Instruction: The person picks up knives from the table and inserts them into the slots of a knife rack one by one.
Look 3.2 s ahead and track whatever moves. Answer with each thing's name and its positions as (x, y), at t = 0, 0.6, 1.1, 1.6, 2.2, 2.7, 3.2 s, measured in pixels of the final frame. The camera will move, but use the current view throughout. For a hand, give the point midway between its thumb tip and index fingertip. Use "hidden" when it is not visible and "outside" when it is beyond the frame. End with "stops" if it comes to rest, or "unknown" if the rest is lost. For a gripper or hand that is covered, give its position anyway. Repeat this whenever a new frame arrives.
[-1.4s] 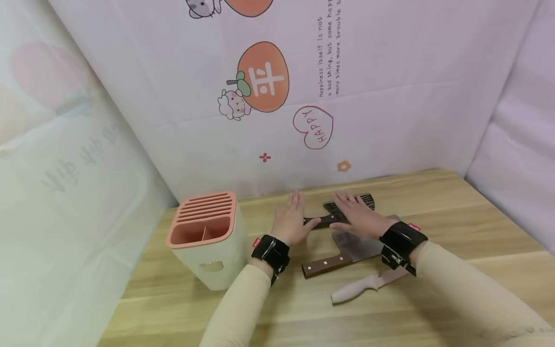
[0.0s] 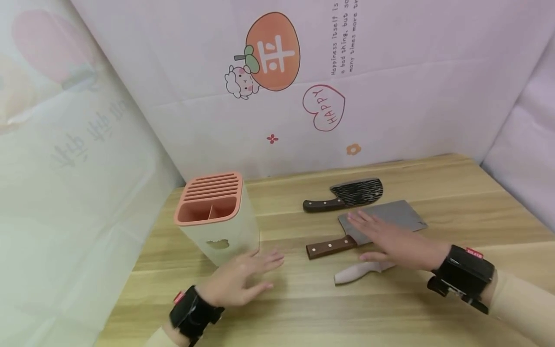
steel cleaver with brown wooden handle: (378, 221) (378, 221) (378, 221) (372, 220) (368, 215) (360, 200) (340, 182)
left hand: (285, 273) (183, 267) (195, 227) (210, 223) stops
right hand: (359, 237) (353, 240) (337, 249) (341, 249) (339, 243) (341, 220) (336, 176)

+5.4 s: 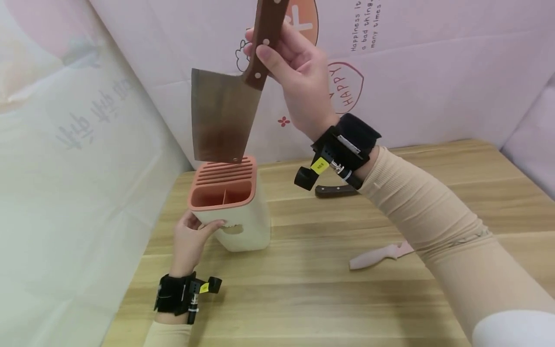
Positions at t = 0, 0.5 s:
right hand: (263, 36) (251, 37)

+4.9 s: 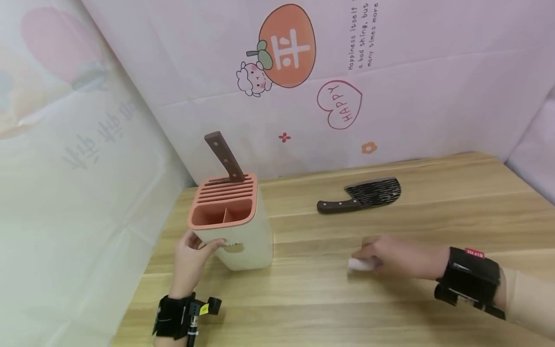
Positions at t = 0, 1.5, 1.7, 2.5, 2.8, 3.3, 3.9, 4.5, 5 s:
small pale pink knife: (386, 260) (285, 137) (268, 137) (241, 165) (239, 173) stops
right hand: (369, 266) (298, 111) (286, 109) (245, 146) (243, 158) (249, 168) (267, 180) (310, 204) (335, 206)

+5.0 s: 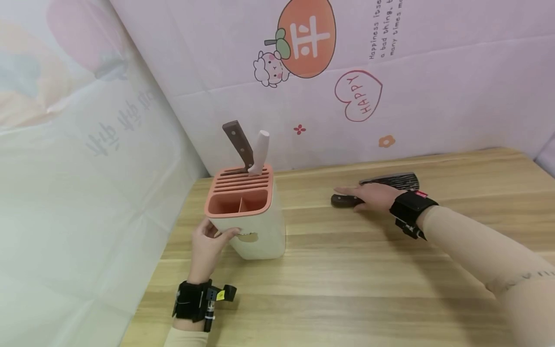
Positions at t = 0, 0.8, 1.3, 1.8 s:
black ribbed knife with dark handle: (382, 184) (381, 184) (373, 175) (340, 150)
right hand: (350, 201) (359, 202) (361, 184) (366, 135)

